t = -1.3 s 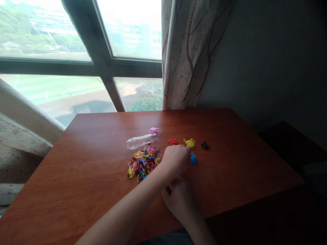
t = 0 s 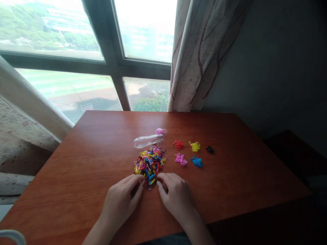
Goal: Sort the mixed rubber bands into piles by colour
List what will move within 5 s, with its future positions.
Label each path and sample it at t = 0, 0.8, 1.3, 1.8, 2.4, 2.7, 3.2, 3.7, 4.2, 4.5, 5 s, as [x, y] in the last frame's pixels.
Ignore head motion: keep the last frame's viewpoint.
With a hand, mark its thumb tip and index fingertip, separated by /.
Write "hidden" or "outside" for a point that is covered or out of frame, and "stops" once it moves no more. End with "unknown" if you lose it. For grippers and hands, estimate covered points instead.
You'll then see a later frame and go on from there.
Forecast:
black rubber band: hidden [156, 181] [162, 176] [215, 154] [213, 157] stops
yellow rubber band: hidden [156, 186] [156, 186] [156, 186] [156, 186] [156, 186] [158, 188] [172, 175] [201, 143] hidden hidden
left hand: [142, 184]/[145, 181] [143, 184]/[146, 181] [142, 183]/[145, 181] [142, 183]/[145, 181] [142, 184]/[145, 181] [142, 184]/[145, 181] [152, 189]/[157, 189] [165, 176]/[166, 179] [195, 146]/[195, 146] [189, 148]/[189, 150] [145, 186]/[148, 185]
right hand: [161, 183]/[156, 181] [162, 185]/[158, 187] [166, 178]/[163, 182] [218, 153]/[217, 155] [208, 163]/[207, 163] [184, 179]/[181, 181] [178, 181]/[174, 183] stops

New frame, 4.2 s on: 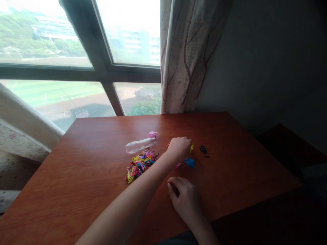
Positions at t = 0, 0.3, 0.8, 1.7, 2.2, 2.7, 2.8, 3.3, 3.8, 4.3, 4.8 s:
blue rubber band: [145, 188] [145, 188] [145, 188] [146, 188] [173, 176] [190, 169] stops
left hand: [187, 147]/[188, 147] [181, 150]/[182, 152] [137, 193]/[141, 191] [135, 195]/[140, 193] stops
right hand: [172, 184]/[168, 186] [172, 184]/[168, 187] [170, 185]/[167, 188] [153, 190]/[150, 194] [177, 179]/[174, 180] [195, 171]/[194, 172] [194, 171]/[194, 172] [181, 181]/[178, 182] [163, 185]/[159, 188] [161, 187]/[157, 189] [150, 193]/[146, 195]

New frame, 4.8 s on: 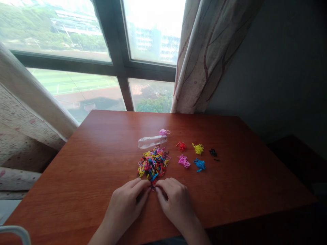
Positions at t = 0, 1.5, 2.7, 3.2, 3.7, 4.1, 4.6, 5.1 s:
black rubber band: [154, 186] [217, 158] hidden hidden hidden hidden hidden hidden
pink rubber band: [153, 189] [153, 189] [173, 171] [183, 157] hidden hidden hidden hidden
red rubber band: hidden hidden hidden hidden hidden [164, 172] [164, 172] [171, 168]
left hand: [148, 189]/[150, 188] [148, 190]/[149, 189] [170, 174]/[171, 175] [179, 161]/[181, 164] [145, 185]/[148, 184] [147, 187]/[150, 187] stops
right hand: [160, 188]/[156, 189] [182, 183]/[177, 184] [173, 186]/[170, 191] [173, 186]/[169, 189] [172, 185]/[167, 186] [170, 180]/[165, 177] [168, 177]/[165, 173] [167, 181]/[162, 182]

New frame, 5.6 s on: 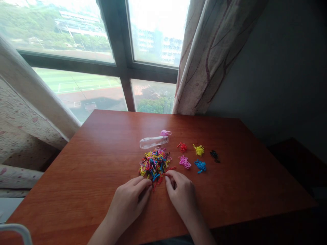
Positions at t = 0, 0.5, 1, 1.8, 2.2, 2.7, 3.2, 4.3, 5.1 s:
black rubber band: hidden [152, 182] [153, 181] [155, 180] [216, 161] [220, 161] [218, 160] hidden hidden
red rubber band: [154, 187] [154, 187] [154, 187] [154, 187] [154, 187] [154, 187] [154, 187] [166, 163] [178, 145]
left hand: [149, 187]/[152, 188] [146, 184]/[148, 183] [145, 185]/[149, 182] [145, 185]/[149, 182] [147, 184]/[150, 182] [147, 185]/[150, 182] [152, 191]/[152, 190] [163, 166]/[164, 167] [174, 149]/[174, 151]
right hand: [169, 177]/[165, 176] [155, 187]/[154, 189] [158, 183]/[155, 188] [158, 183]/[155, 187] [216, 166]/[216, 167] [223, 162]/[222, 162] [180, 182]/[175, 182] [170, 185]/[165, 188] [170, 185]/[165, 186]

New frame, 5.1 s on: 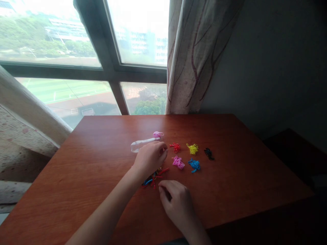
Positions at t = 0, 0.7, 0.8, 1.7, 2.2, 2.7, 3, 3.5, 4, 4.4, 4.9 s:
blue rubber band: [148, 182] [148, 182] [148, 182] [148, 182] [150, 184] [168, 176] [195, 170] [194, 170] [194, 169] hidden hidden
left hand: [166, 151]/[166, 152] [143, 192]/[147, 190] [143, 192]/[147, 190] [144, 188]/[147, 188] [143, 189]/[147, 188] [142, 189]/[146, 188] [142, 190]/[146, 189] [142, 189]/[146, 187] [144, 190]/[146, 188] [154, 191]/[152, 193] [150, 190]/[153, 191]
right hand: [164, 188]/[158, 190] [166, 185]/[161, 186] [165, 186]/[160, 187] [160, 185]/[156, 181] [156, 185]/[153, 187] [174, 179]/[172, 180] [199, 172]/[199, 171] [198, 171]/[198, 172] [198, 172]/[198, 172] [173, 182]/[170, 184] [168, 184]/[164, 185]

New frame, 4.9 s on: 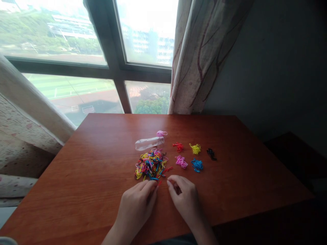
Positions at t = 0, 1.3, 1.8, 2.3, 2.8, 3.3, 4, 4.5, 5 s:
red rubber band: [158, 183] [175, 145] hidden hidden hidden hidden hidden hidden hidden
black rubber band: hidden hidden [163, 176] [163, 177] [163, 178] [207, 163] [214, 158] stops
left hand: [154, 188]/[157, 188] [168, 153]/[168, 152] [145, 188]/[149, 185] [145, 187]/[149, 183] [145, 186]/[149, 183] [144, 187]/[149, 184] stops
right hand: [171, 182]/[167, 183] [170, 182]/[167, 186] [169, 181]/[167, 180] [168, 179]/[165, 181] [168, 180]/[165, 181] [211, 168]/[210, 167] [216, 160]/[216, 161] [187, 179]/[184, 180] [174, 181]/[171, 183]

